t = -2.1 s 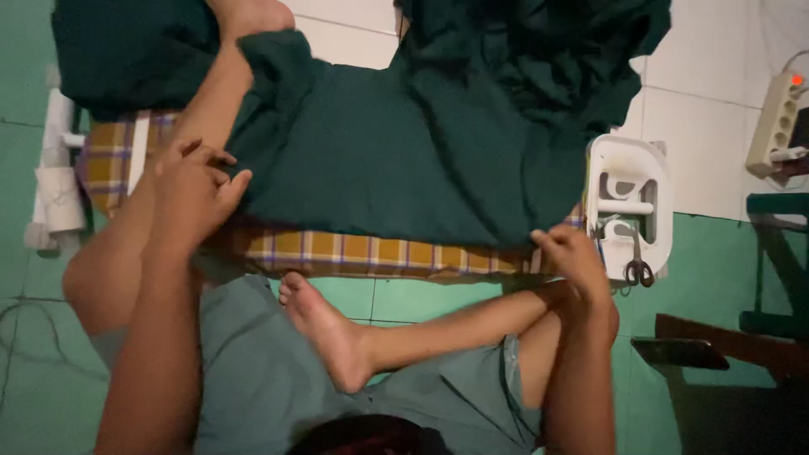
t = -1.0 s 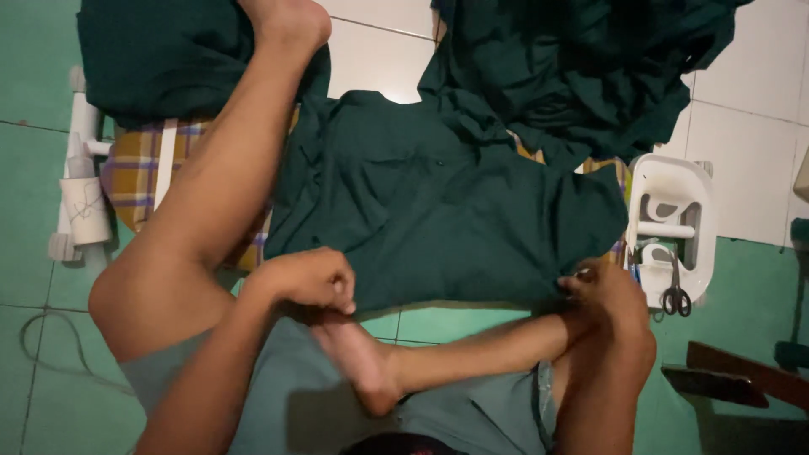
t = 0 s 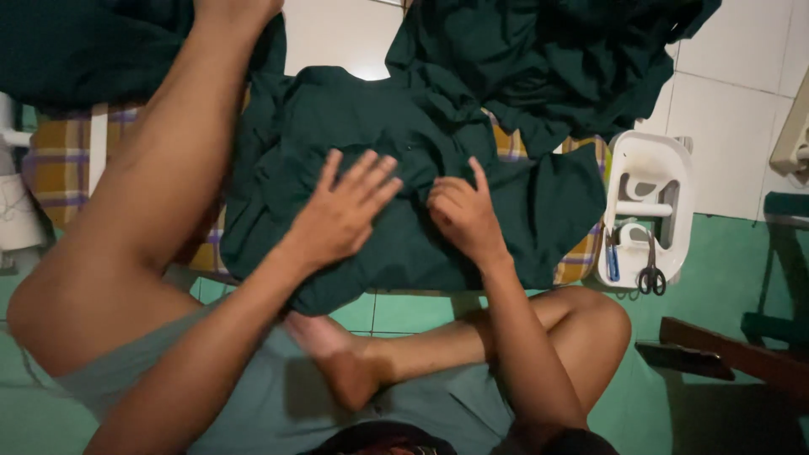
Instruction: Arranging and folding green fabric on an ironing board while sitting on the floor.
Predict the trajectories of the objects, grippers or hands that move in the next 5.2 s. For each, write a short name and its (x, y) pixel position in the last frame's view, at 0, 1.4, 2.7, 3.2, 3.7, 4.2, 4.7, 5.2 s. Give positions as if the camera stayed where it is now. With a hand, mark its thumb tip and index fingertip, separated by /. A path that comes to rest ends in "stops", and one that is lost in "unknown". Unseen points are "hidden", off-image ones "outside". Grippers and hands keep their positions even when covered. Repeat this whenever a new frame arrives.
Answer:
dark green garment (first): (392, 196) (383, 193) (387, 195) (389, 196) (391, 193) (391, 207) (415, 204) (386, 194)
left hand: (368, 222)/(398, 182) (371, 214)/(356, 218) (356, 184)/(359, 182) (370, 214)/(361, 215) (372, 241)/(375, 185) (242, 152)/(170, 91) (247, 234)/(199, 249) (327, 332)/(306, 328)
right hand: (428, 202)/(431, 205) (435, 236)/(455, 182) (473, 202)/(471, 196) (465, 207)/(463, 211) (445, 209)/(446, 208) (457, 220)/(451, 219) (485, 206)/(485, 194) (479, 215)/(482, 203)

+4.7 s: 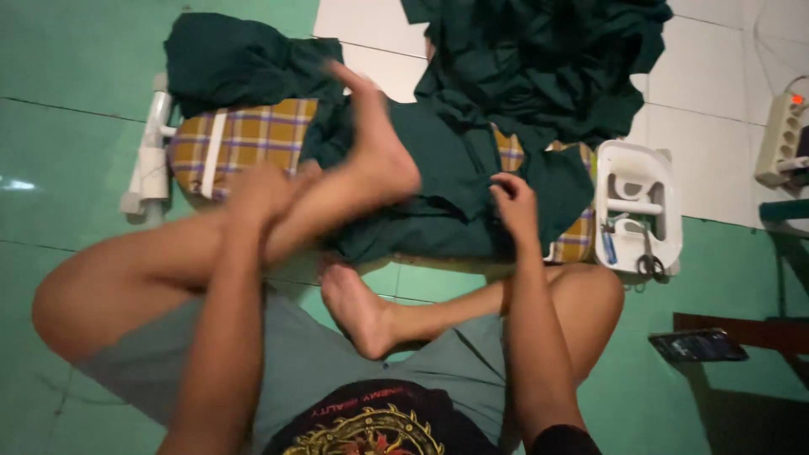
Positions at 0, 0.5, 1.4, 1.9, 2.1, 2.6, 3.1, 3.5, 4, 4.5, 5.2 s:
dark green garment (first): (436, 187) (414, 182) (408, 177) (426, 184) (421, 184) (429, 179) (409, 177) stops
large syringe with white paper roll: (152, 173) (152, 173) (142, 168) (375, 123) (401, 143) (400, 113) (268, 83) (216, 114) (123, 112) (155, 119) (158, 122)
left hand: (317, 169)/(280, 192) (363, 272)/(346, 274) (157, 188)/(116, 183) (364, 140)/(357, 112) (388, 150)/(391, 128) (386, 107)/(380, 115) (264, 101)/(242, 90) (214, 135)/(194, 123) (140, 137)/(116, 140) (176, 142)/(127, 137) (332, 177)/(316, 134)
right hand: (492, 188)/(492, 178) (488, 196)/(490, 187) (476, 189)/(477, 179) (465, 194)/(467, 180) (465, 193)/(466, 181) (467, 192)/(468, 180) (467, 191)/(468, 180) (468, 190)/(467, 182) (468, 189)/(466, 183) (466, 187)/(464, 180) (499, 184)/(538, 159)

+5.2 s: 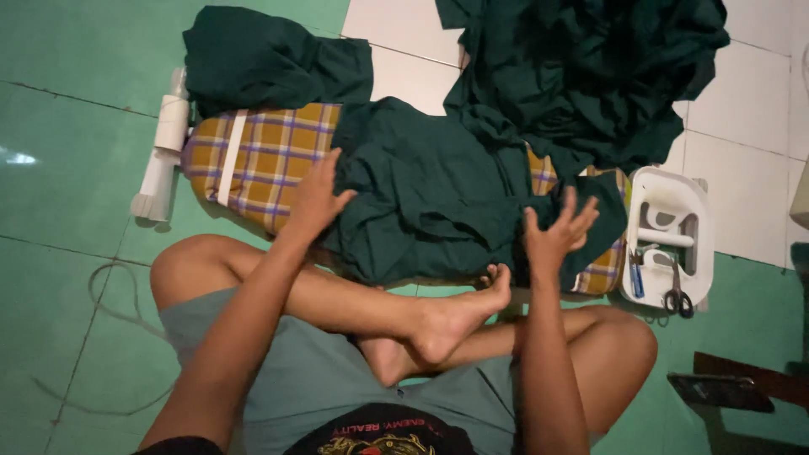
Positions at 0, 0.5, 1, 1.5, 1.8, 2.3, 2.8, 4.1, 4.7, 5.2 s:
dark green garment (first): (436, 196) (418, 192) (404, 188) (340, 168) (350, 169) (345, 176) (354, 182) outside hidden hidden
large syringe with white paper roll: (171, 126) (171, 126) (171, 126) (171, 126) (171, 119) (171, 126) (175, 129) (168, 102) (169, 117) (177, 120)
left hand: (352, 192)/(339, 147) (280, 176)/(284, 163) (258, 157)/(265, 152) (225, 155)/(204, 127) (200, 136)/(179, 116) (192, 130)/(165, 115) (192, 149)/(152, 136) (157, 115)/(154, 117) (171, 141)/(142, 124) (193, 134)/(176, 138)
right hand: (526, 212)/(572, 189) (522, 226)/(539, 207) (495, 226)/(520, 197) (409, 249)/(420, 225) (453, 207)/(457, 201) (468, 174)/(479, 149) (464, 174)/(467, 172) outside (306, 113)/(296, 73) (276, 84)/(280, 71)

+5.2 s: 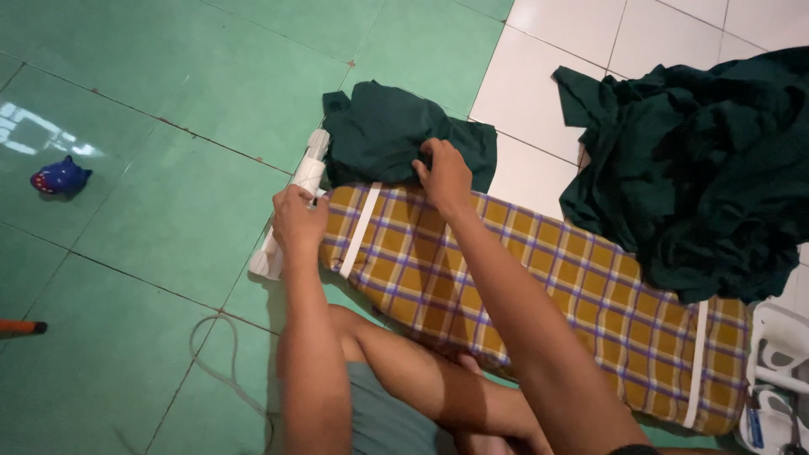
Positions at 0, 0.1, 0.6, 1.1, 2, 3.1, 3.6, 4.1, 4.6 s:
dark green garment (second): (398, 134) (400, 134) (422, 132) (703, 197) (550, 347) (546, 366) (515, 382) (527, 372) (524, 376)
dark green garment (third): hidden hidden hidden (408, 141) (475, 173) (393, 143) stops
left hand: (326, 201)/(309, 202) (326, 202)/(312, 205) (384, 217)/(347, 166) (393, 223)/(353, 162) (503, 243)/(507, 186) (438, 268)/(439, 257) (436, 264)/(437, 266) (447, 243)/(450, 239) (435, 310)/(434, 304)
right hand: (415, 164)/(423, 153) (418, 158)/(423, 152) (502, 90)/(501, 93) outside (584, 393)/(612, 361) outside (602, 324)/(617, 301) (660, 320)/(669, 318) (636, 354)/(631, 328)

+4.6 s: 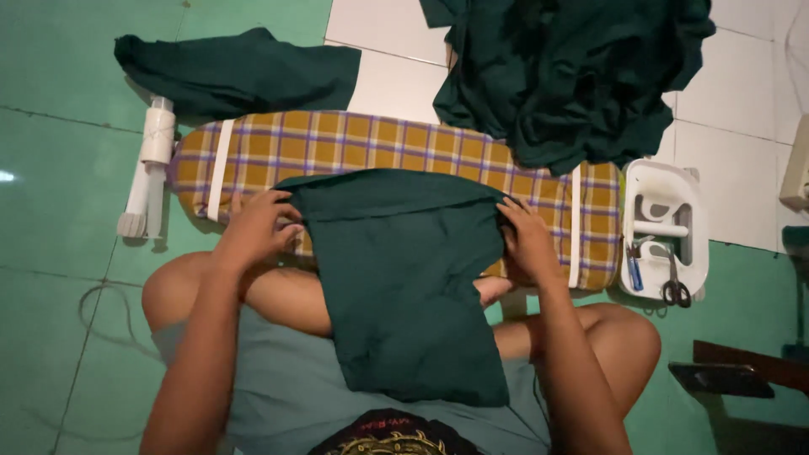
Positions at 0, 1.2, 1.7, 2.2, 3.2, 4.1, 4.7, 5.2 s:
left hand: (297, 226)/(297, 222) (327, 196)/(304, 151) (312, 197)/(300, 167) (310, 198)/(291, 163) (311, 194)/(284, 159) (279, 171)/(278, 172) (267, 171)/(263, 158) (285, 182)/(273, 152)
right hand: (505, 229)/(495, 204) (502, 212)/(503, 209) (522, 232)/(516, 224) (510, 225)/(520, 220) (512, 240)/(522, 209) (547, 219)/(555, 212) (563, 220)/(571, 210) (548, 230)/(558, 210)

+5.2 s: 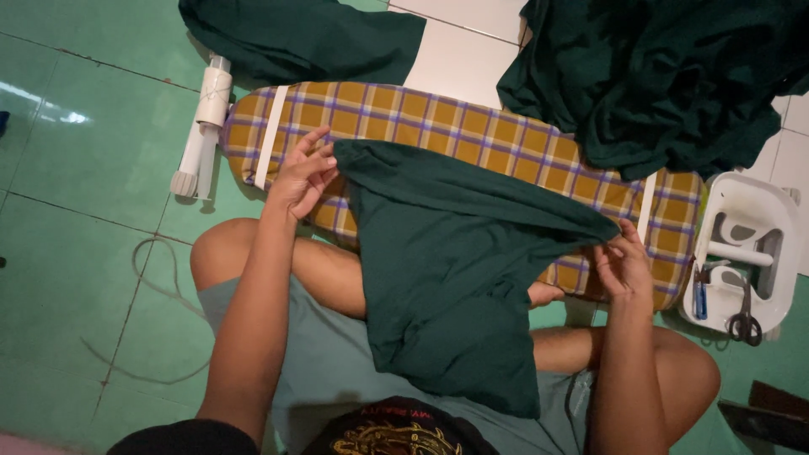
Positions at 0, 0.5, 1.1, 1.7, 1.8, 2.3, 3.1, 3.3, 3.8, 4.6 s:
left hand: (335, 161)/(326, 128) (350, 164)/(338, 129) (359, 160)/(352, 142) (366, 160)/(358, 138) (363, 160)/(357, 134) (378, 178)/(384, 161) (363, 166)/(365, 157) (360, 165)/(361, 157) (348, 167)/(350, 159) (352, 158)/(342, 175)
right hand: (606, 241)/(622, 220) (600, 234)/(610, 215) (368, 194)/(372, 181) (379, 168)/(375, 167) (380, 167)/(374, 168) (392, 165)/(385, 175) (399, 181)/(399, 184) (432, 214)/(432, 193) (585, 262)/(591, 236) (593, 244)/(595, 246)

